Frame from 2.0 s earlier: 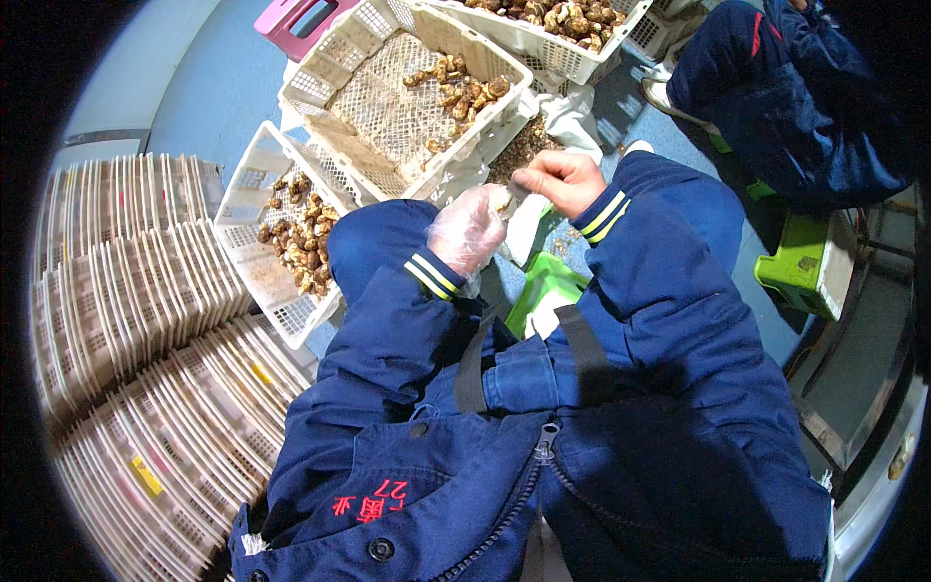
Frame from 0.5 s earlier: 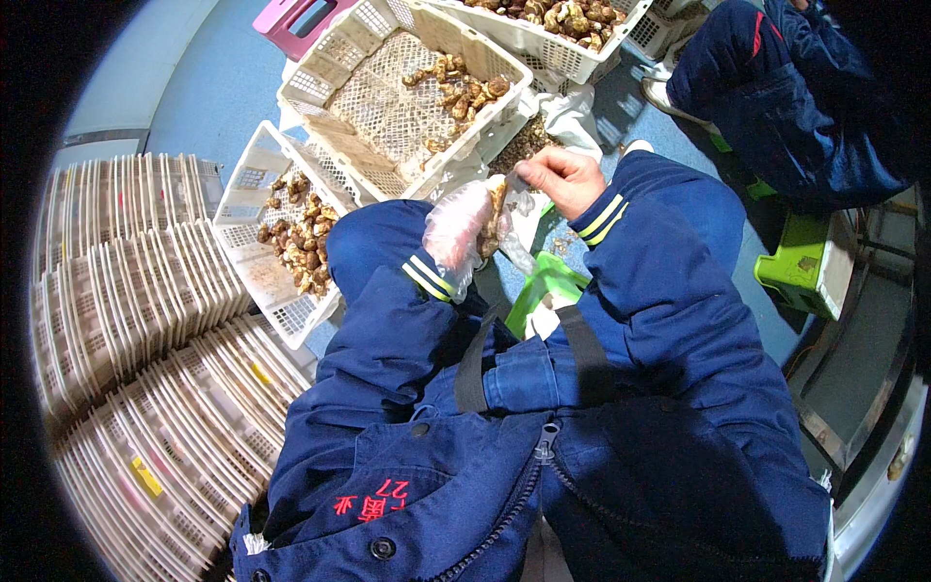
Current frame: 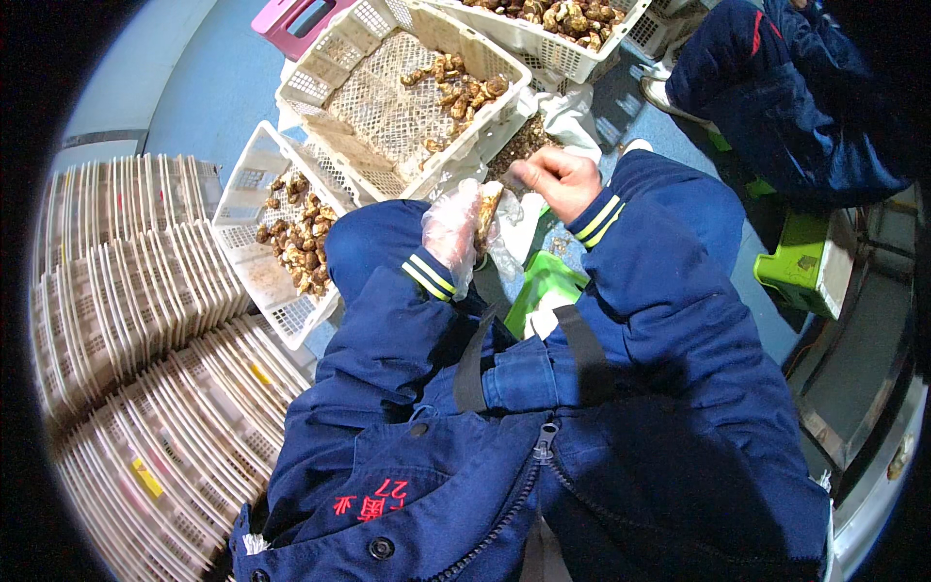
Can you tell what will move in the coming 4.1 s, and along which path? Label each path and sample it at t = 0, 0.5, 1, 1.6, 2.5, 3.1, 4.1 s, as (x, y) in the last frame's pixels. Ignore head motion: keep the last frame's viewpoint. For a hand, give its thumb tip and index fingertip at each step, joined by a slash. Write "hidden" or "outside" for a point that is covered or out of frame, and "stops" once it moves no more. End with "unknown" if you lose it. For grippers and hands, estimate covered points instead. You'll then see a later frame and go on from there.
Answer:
small metal scraper blade: (509, 178) (509, 173) (512, 173) (496, 186) (499, 200) (518, 166) (548, 158)
long brown-capped matsutake mushroom: (486, 215) (482, 221) (478, 223) (479, 224) (479, 228) (486, 211) (292, 199)
left hand: (471, 181)/(498, 195) (462, 178)/(494, 203) (465, 180)/(496, 200) (460, 183)/(491, 196) (463, 177)/(497, 197) (471, 179)/(492, 188) (263, 190)/(287, 178)
right hand: (516, 169)/(523, 176) (518, 167)/(525, 174) (513, 169)/(525, 176) (505, 181)/(517, 187) (507, 192)/(505, 191) (525, 161)/(533, 163) (551, 152)/(559, 157)

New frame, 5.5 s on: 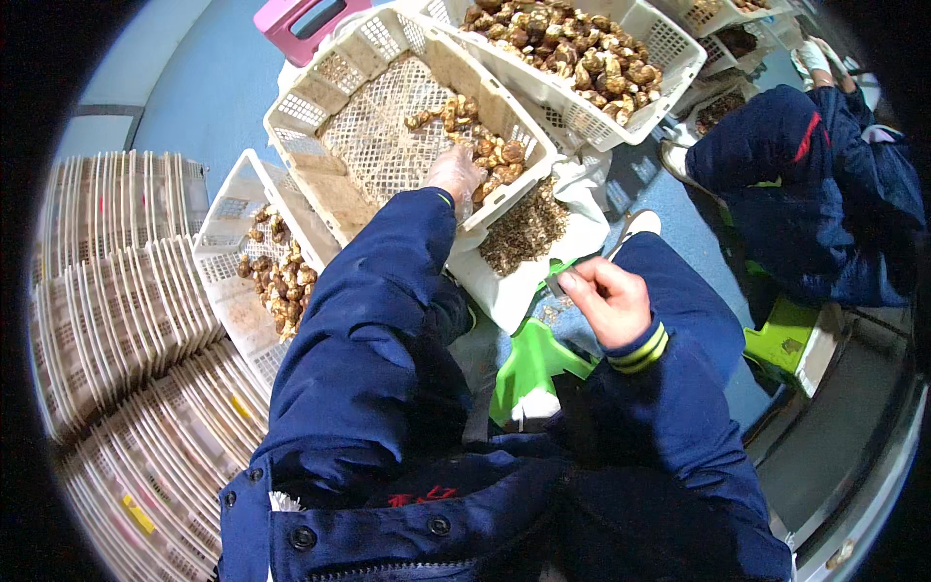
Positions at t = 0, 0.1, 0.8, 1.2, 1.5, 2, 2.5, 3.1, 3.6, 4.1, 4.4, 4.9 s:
small metal scraper blade: (556, 284) (550, 270) (493, 339) (513, 303) (514, 303) (514, 294) (513, 289) (503, 305) (493, 317) (493, 316) (508, 302) (518, 296)
short tapered matsutake mushroom: hidden hidden (476, 341) (477, 319) (479, 319) (470, 323) (467, 324) (486, 326) (478, 325) (474, 328) (471, 316) (475, 325)
left hand: (481, 180)/(469, 160) (468, 164)/(457, 141) (449, 303)/(484, 319) (460, 289)/(478, 304) (464, 291)/(476, 298) (456, 293)/(486, 316) (453, 294)/(486, 315) (474, 298)/(488, 296) (466, 291)/(491, 295) (466, 303)/(494, 312) (479, 319)/(490, 314) (463, 294)/(487, 302)
right hand: (563, 282)/(569, 284) (554, 266)/(561, 272) (501, 339)/(509, 332) (520, 301)/(527, 303) (518, 303)/(524, 302) (520, 297)/(526, 296) (523, 288)/(526, 286) (512, 303)/(511, 303) (504, 315)/(508, 311) (503, 316)/(505, 313) (513, 303)/(513, 298) (523, 292)/(525, 296)

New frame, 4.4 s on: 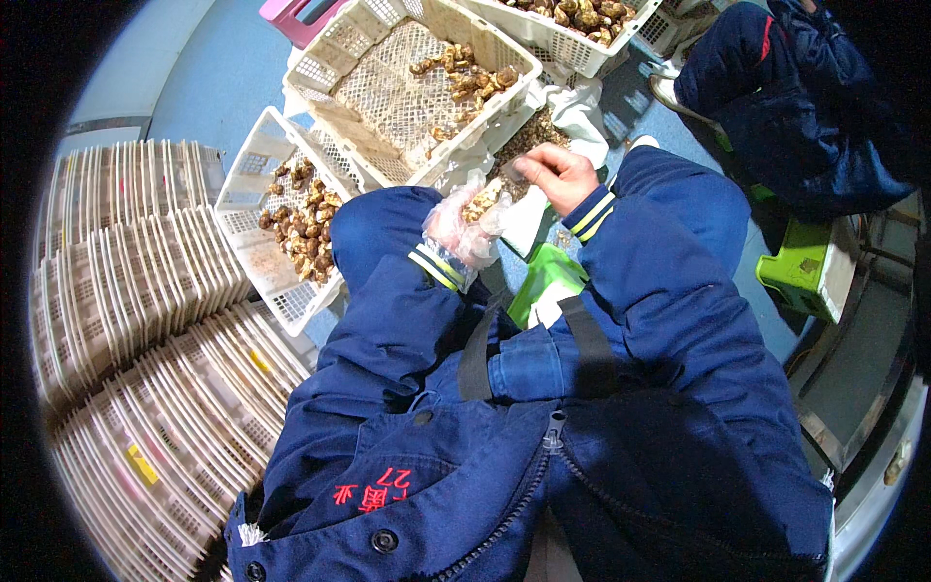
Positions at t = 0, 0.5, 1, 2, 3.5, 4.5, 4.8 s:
small metal scraper blade: (512, 170) (521, 164) (502, 189) (499, 191) (494, 189) (537, 158) (525, 170)
short tapered matsutake mushroom: (482, 202) (485, 205) (483, 210) (486, 203) (473, 202) (260, 211) hidden
left hand: (489, 202)/(500, 204) (471, 173)/(495, 183) (476, 177)/(503, 189) (474, 170)/(483, 184) (476, 198)/(488, 205) (256, 214)/(254, 208) (237, 225)/(255, 181)
right hand: (516, 169)/(517, 168) (524, 157)/(527, 167) (509, 187)/(508, 188) (510, 182)/(514, 184) (505, 190)/(502, 185) (542, 156)/(549, 163) (530, 169)/(531, 169)

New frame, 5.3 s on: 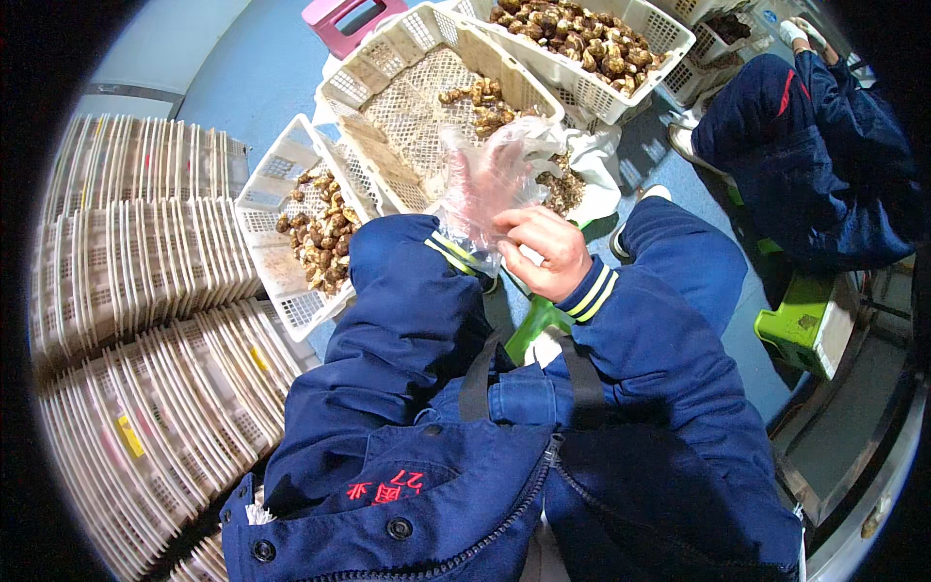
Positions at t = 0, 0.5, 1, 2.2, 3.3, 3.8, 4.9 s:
small metal scraper blade: (535, 217) (534, 219) (534, 220) (541, 195) (529, 223) (538, 225) (511, 231)
small brown matsutake mushroom: hidden hidden hidden (502, 103) (498, 244) (501, 245) (500, 257)
left hand: (445, 151)/(511, 135) (494, 153)/(532, 147) (511, 135)/(516, 137) (509, 114)/(511, 98) (504, 261)/(508, 235) (499, 250)/(508, 230) (504, 243)/(516, 230)
right hand: (511, 245)/(512, 242) (502, 283)/(505, 284) (541, 219)/(537, 209) (549, 194)/(545, 201) (533, 219)/(540, 226) (538, 216)/(549, 227) (521, 228)/(526, 231)

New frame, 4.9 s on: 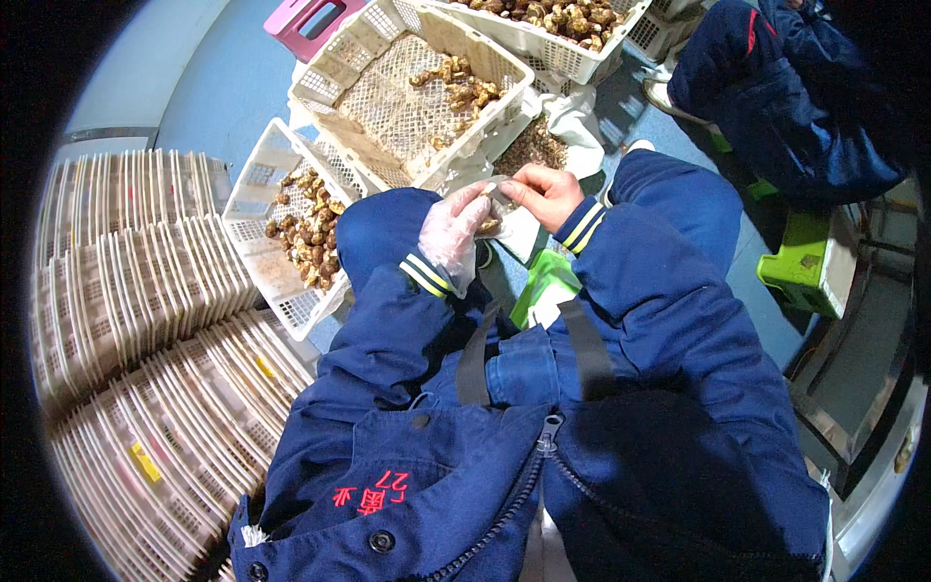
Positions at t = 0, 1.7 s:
left hand: (489, 202)/(500, 190) (477, 188)/(495, 192)

